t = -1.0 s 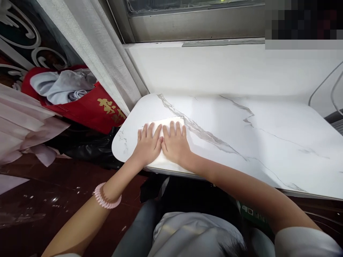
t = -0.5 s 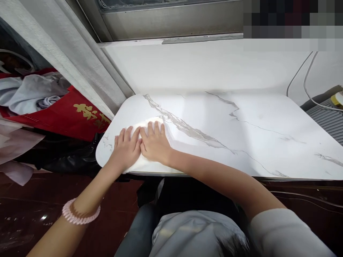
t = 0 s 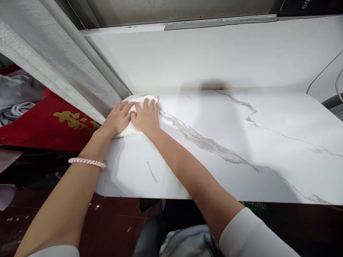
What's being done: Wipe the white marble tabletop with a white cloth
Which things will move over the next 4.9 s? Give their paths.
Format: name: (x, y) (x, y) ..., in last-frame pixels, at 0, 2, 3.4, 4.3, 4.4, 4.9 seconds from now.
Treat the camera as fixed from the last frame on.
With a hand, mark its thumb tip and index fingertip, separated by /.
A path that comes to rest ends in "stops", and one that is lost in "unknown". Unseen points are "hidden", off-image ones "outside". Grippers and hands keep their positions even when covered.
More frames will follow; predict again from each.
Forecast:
folded white cloth: (134, 116) (135, 143) (167, 139) (187, 110) (188, 107) (193, 105)
left hand: (131, 110)/(133, 103) (133, 138)/(136, 124) (164, 137)/(160, 124) (185, 104)/(183, 95) (187, 99)/(184, 92) (191, 98)/(188, 90)
right hand: (135, 112)/(138, 103) (136, 141)/(137, 126) (169, 139)/(166, 125) (189, 106)/(186, 97) (191, 102)/(188, 93) (196, 99)/(192, 91)

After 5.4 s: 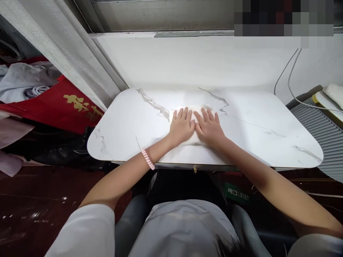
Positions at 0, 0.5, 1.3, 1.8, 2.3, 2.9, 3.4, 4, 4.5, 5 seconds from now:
folded white cloth: (193, 126) (213, 134) (215, 99) (218, 104) (242, 141) (248, 129) (250, 104) (252, 105) (281, 156) (291, 154)
left hand: (192, 121)/(190, 111) (215, 130)/(210, 118) (217, 90)/(215, 88) (221, 98)/(218, 91) (249, 135)/(242, 123) (254, 124)/(249, 113) (255, 97)/(253, 92) (259, 100)/(256, 94) (291, 153)/(285, 136) (300, 149)/(294, 133)
right hand: (196, 123)/(194, 113) (219, 128)/(216, 118) (220, 85)/(214, 88) (223, 97)/(219, 91) (249, 134)/(244, 124) (255, 120)/(248, 111) (257, 94)/(251, 91) (260, 98)/(254, 94) (292, 147)/(284, 135) (300, 144)/(292, 132)

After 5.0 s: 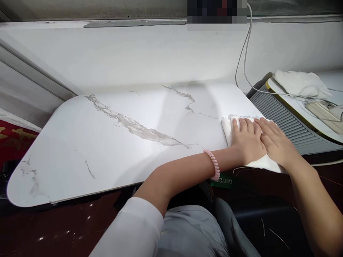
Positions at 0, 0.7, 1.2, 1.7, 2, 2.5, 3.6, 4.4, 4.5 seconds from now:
folded white cloth: (254, 142) (230, 99) (224, 94) (225, 128) (218, 150) (204, 133) (188, 100) (174, 153) (172, 152)
left hand: (259, 137)/(254, 122) (230, 93)/(231, 86) (223, 88)/(225, 81) (227, 120)/(224, 109) (222, 146)/(219, 130) (206, 127)/(206, 115) (189, 93)/(189, 87) (176, 149)/(176, 132) (173, 146)/(173, 130)
right hand: (259, 132)/(252, 120) (232, 90)/(229, 84) (226, 84)/(224, 79) (227, 117)/(224, 106) (221, 140)/(220, 126) (208, 123)/(204, 113) (191, 91)/(189, 86) (177, 145)/(178, 129) (175, 142)/(174, 127)

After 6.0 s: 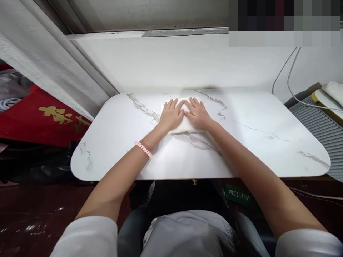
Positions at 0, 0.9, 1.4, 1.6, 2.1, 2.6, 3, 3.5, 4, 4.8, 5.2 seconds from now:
folded white cloth: (182, 116) (144, 135) (145, 105) (143, 104) (132, 107) (116, 135) (112, 157) (134, 140) (157, 105) (164, 121) (168, 161)
left hand: (181, 110)/(183, 101) (142, 127)/(144, 118) (143, 98)/(145, 93) (141, 95)/(143, 91) (131, 99)/(133, 94) (115, 127)/(121, 119) (107, 151)/(114, 137) (134, 134)/(136, 124) (157, 97)/(158, 92) (160, 115)/(160, 106) (165, 155)/(165, 140)
right hand: (185, 112)/(185, 101) (144, 134)/(146, 119) (144, 102)/(146, 94) (142, 99)/(144, 91) (132, 104)/(133, 94) (114, 136)/(119, 120) (108, 161)/(112, 140) (134, 140)/(136, 125) (157, 101)/(159, 93) (164, 120)/(163, 108) (170, 163)/(169, 143)

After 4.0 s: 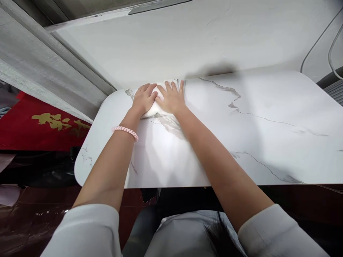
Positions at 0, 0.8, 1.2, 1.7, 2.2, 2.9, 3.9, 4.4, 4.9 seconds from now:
folded white cloth: (158, 100) (166, 119) (173, 165) (205, 147) (210, 92) (217, 98) (255, 155) (247, 96) (255, 84)
left hand: (156, 90)/(158, 85) (161, 112)/(160, 102) (170, 160)/(168, 141) (204, 137)/(202, 122) (208, 83)/(206, 76) (218, 89)/(214, 80) (258, 144)/(249, 125) (250, 85)/(248, 78) (258, 72)/(255, 69)
right hand: (157, 95)/(159, 86) (166, 118)/(164, 104) (176, 169)/(173, 145) (208, 146)/(204, 125) (211, 88)/(210, 77) (219, 94)/(217, 83) (258, 143)/(252, 124) (253, 86)/(252, 76) (262, 73)/(262, 65)

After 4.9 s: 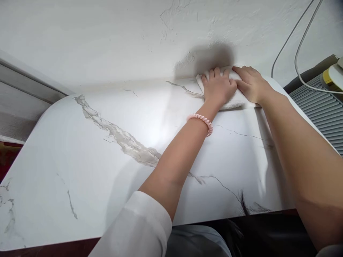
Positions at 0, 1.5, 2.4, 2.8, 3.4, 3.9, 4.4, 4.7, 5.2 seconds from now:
folded white cloth: (228, 89) (305, 175) (260, 96) (255, 91) (245, 89) (254, 125) (251, 188) (239, 185) (214, 126)
left hand: (229, 78)/(227, 73) (332, 175)/(309, 145) (265, 86)/(259, 78) (258, 82)/(254, 74) (251, 79)/(246, 70) (262, 118)/(254, 102) (260, 187)/(250, 155) (246, 183)/(240, 153) (216, 119)/(213, 104)
right hand: (233, 79)/(233, 68) (325, 166)/(315, 140) (268, 84)/(265, 73) (262, 80)/(259, 70) (253, 79)/(252, 67) (260, 117)/(263, 100) (260, 180)/(263, 150) (250, 177)/(250, 146) (220, 116)/(220, 100)

